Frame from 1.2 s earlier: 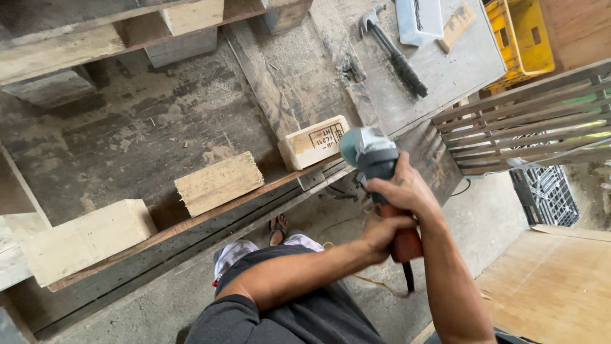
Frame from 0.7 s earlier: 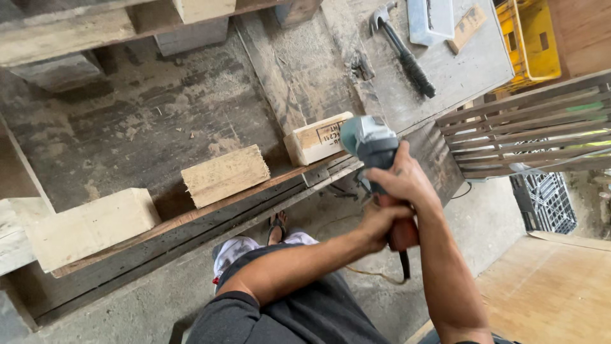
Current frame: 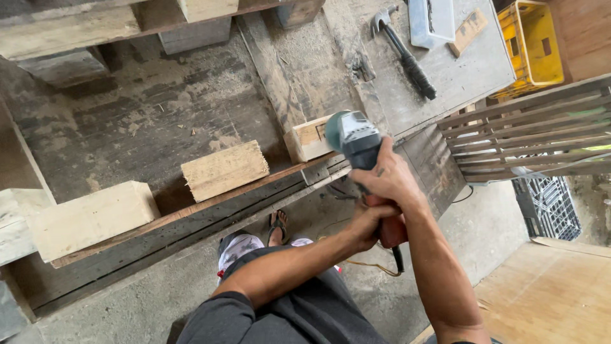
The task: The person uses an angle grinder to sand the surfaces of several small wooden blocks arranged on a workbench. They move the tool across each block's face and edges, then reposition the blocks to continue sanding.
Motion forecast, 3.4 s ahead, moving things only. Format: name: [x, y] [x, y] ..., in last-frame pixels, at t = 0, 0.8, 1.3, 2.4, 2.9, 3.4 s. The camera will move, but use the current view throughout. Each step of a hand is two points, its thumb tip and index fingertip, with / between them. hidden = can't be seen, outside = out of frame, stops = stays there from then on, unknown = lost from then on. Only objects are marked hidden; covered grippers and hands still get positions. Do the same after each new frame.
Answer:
angle grinder with red body: [368, 170] [359, 161] [350, 164] [344, 169] [345, 169] [340, 168]
left hand: [398, 203]/[396, 188] [387, 196]/[386, 184] [381, 198]/[380, 185] [376, 203]/[373, 185] [380, 203]/[379, 185] [372, 201]/[372, 181]
right hand: [358, 171]/[387, 144] [345, 161]/[373, 134] [338, 167]/[363, 137] [337, 174]/[357, 143] [340, 173]/[361, 143] [335, 174]/[350, 144]

